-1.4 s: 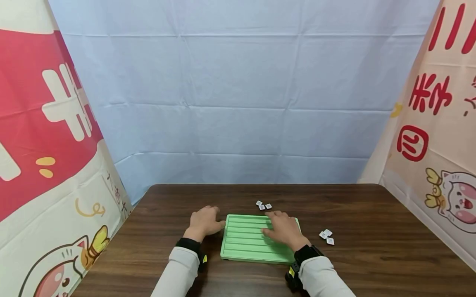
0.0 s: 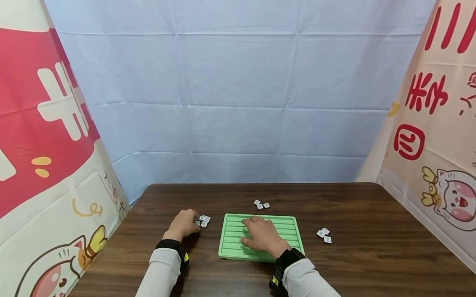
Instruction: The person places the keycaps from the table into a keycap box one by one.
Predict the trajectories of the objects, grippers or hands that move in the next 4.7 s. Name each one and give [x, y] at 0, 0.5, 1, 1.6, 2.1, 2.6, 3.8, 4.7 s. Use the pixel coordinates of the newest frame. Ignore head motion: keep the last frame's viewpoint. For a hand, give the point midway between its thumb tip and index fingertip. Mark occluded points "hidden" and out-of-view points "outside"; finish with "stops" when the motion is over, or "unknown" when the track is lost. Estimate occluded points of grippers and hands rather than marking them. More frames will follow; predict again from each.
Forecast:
small white square keycap: [198, 223] [198, 227] [199, 225] [201, 217] [205, 218] [209, 219] [221, 219] [229, 217]
left hand: [205, 223] [203, 228] [205, 226] [208, 219] [213, 216] [216, 220] [227, 219] [236, 217]
right hand: [246, 230] [245, 233] [248, 232] [254, 229] [256, 230] [261, 231] [282, 236] [300, 237]

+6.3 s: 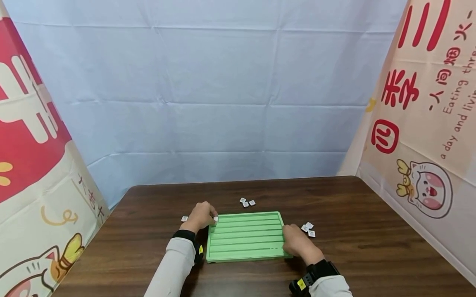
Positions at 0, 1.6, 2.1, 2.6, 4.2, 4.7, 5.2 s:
left hand: [222, 220] [221, 220] [221, 220] [222, 219] [209, 219] [199, 222] [194, 220]

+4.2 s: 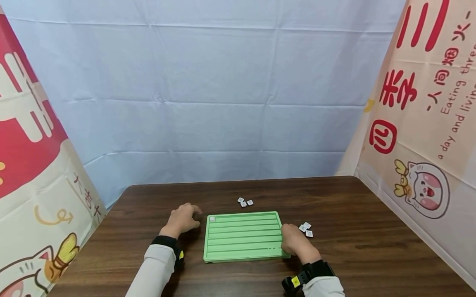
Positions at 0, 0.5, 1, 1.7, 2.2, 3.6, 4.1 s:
left hand: [207, 219] [197, 222] [192, 220] [188, 223] [187, 223] [188, 213] [189, 211]

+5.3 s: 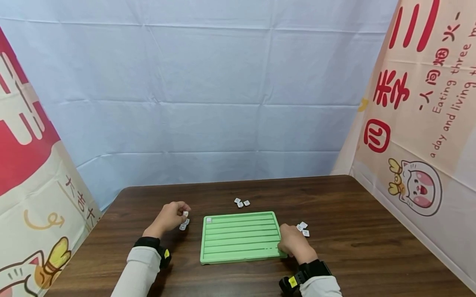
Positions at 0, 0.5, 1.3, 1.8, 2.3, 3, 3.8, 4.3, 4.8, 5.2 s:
small white square keycap: [185, 214] [186, 214] [189, 216] [190, 217] [191, 217] [192, 218] [205, 215] [212, 215] [214, 217] [214, 218]
left hand: [194, 214] [196, 216] [197, 217] [197, 219] [197, 219] [199, 220] [212, 217] [219, 217] [220, 218] [221, 220]

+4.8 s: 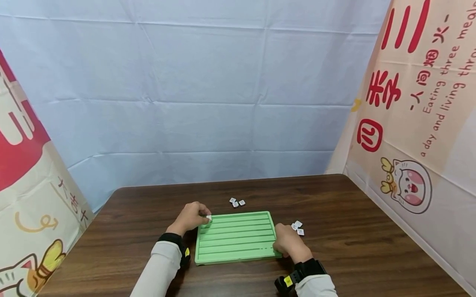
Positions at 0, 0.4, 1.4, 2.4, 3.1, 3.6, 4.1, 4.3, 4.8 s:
left hand: [216, 218] [216, 220] [216, 218] [208, 213] [197, 220] [192, 223] [192, 222] [193, 220] [194, 210]

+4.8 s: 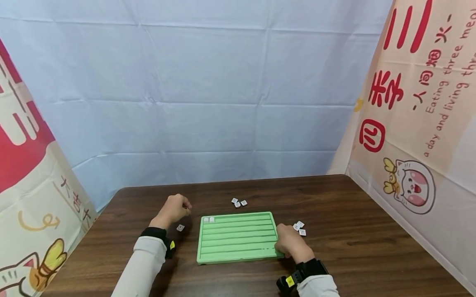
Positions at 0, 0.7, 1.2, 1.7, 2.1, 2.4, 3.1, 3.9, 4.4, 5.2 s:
small white square keycap: hidden [191, 210] [193, 212] [195, 211] [196, 213] [198, 213] [199, 214] [203, 214] [213, 213] [218, 218]
left hand: [196, 210] [199, 209] [201, 211] [202, 210] [203, 213] [205, 214] [206, 215] [210, 216] [219, 215] [223, 219]

